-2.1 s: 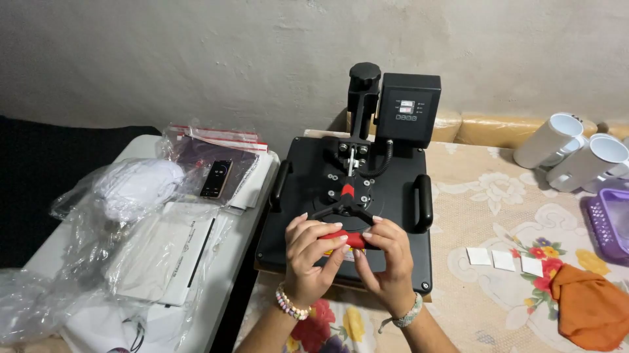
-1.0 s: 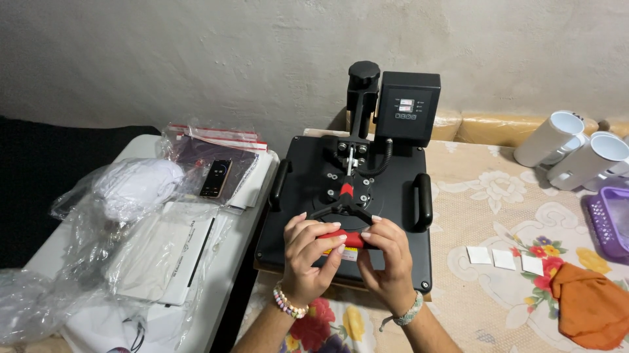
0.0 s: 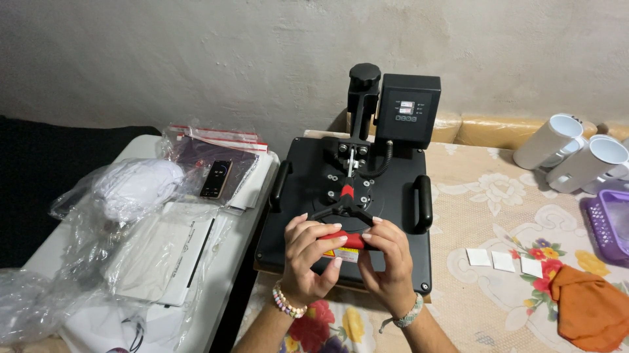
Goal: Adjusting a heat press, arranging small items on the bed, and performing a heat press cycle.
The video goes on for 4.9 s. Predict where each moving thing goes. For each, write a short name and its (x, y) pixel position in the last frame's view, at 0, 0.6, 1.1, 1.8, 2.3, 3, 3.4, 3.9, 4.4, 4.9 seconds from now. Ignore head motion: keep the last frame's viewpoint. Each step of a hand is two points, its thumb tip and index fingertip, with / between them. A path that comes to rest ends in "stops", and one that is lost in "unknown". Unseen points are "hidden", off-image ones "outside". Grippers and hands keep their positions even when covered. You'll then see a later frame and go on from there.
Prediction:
left hand: (337, 258)/(345, 241) (341, 252)/(344, 244) (341, 247)/(344, 242) (341, 245)/(345, 242) (342, 245)/(344, 243) (369, 251)/(342, 245) (354, 247)/(345, 245) (359, 248)/(343, 244) (348, 250)/(344, 244) (353, 250)/(343, 245)

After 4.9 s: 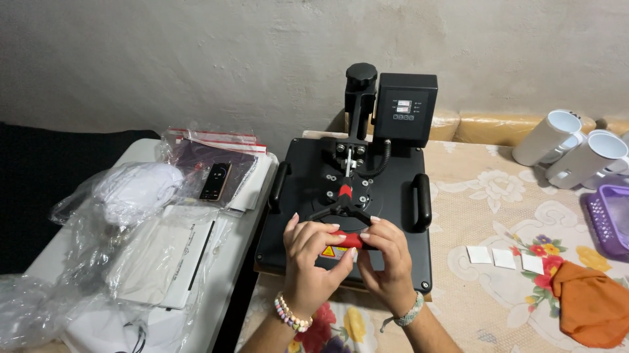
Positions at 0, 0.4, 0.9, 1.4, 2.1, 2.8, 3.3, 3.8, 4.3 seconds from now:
left hand: (352, 249)/(341, 244) (355, 248)/(342, 245) (349, 249)/(341, 244) (334, 248)/(343, 243) stops

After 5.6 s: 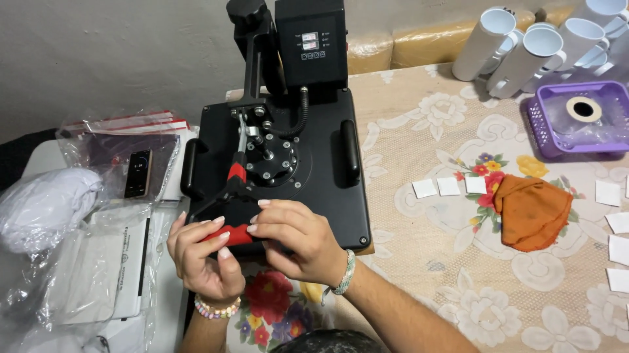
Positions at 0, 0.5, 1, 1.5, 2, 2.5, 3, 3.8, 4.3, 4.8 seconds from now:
left hand: (221, 249)/(225, 240) (219, 254)/(226, 243) (223, 252)/(229, 239) (219, 256)/(223, 242) (215, 252)/(222, 240) (212, 248)/(217, 232) (215, 251)/(216, 233) (216, 255)/(215, 236) stops
right hand: (269, 235)/(254, 231) (272, 240)/(252, 236) (264, 243)/(244, 237) (255, 241)/(241, 234) (254, 228)/(242, 227) (261, 229)/(243, 225) (259, 232)/(240, 224) (259, 226)/(246, 223) (251, 226)/(244, 228) (253, 227)/(245, 228)

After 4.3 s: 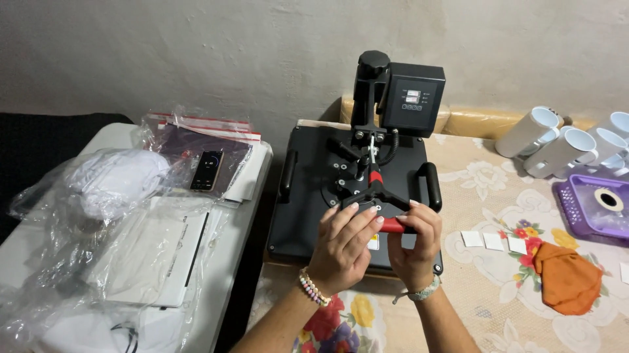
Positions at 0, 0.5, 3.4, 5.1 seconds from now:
heat press lever with red grip: (386, 225) (385, 224) (373, 219) (377, 219)

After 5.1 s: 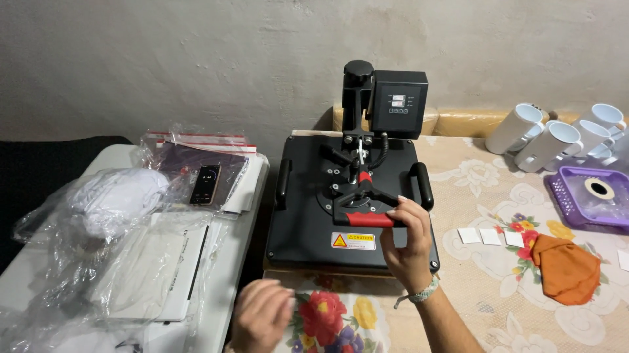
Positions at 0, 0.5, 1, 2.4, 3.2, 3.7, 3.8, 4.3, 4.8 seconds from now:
right hand: (392, 226)/(391, 213) (389, 221)/(391, 212) (389, 221)/(392, 212) (377, 222)/(381, 198) (354, 225)/(349, 193) (398, 197)/(368, 182) (400, 201)/(370, 185) (397, 201)/(368, 185) (394, 201)/(368, 185)

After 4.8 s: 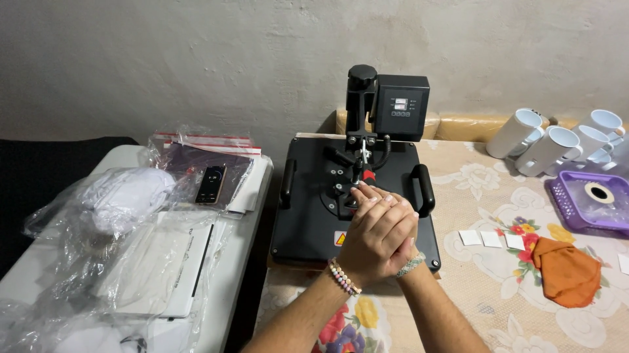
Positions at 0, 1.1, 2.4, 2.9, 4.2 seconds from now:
right hand: (395, 200)/(370, 185) (388, 203)/(369, 185) (378, 208)/(366, 185) (374, 210)/(365, 186) (366, 215)/(362, 188)

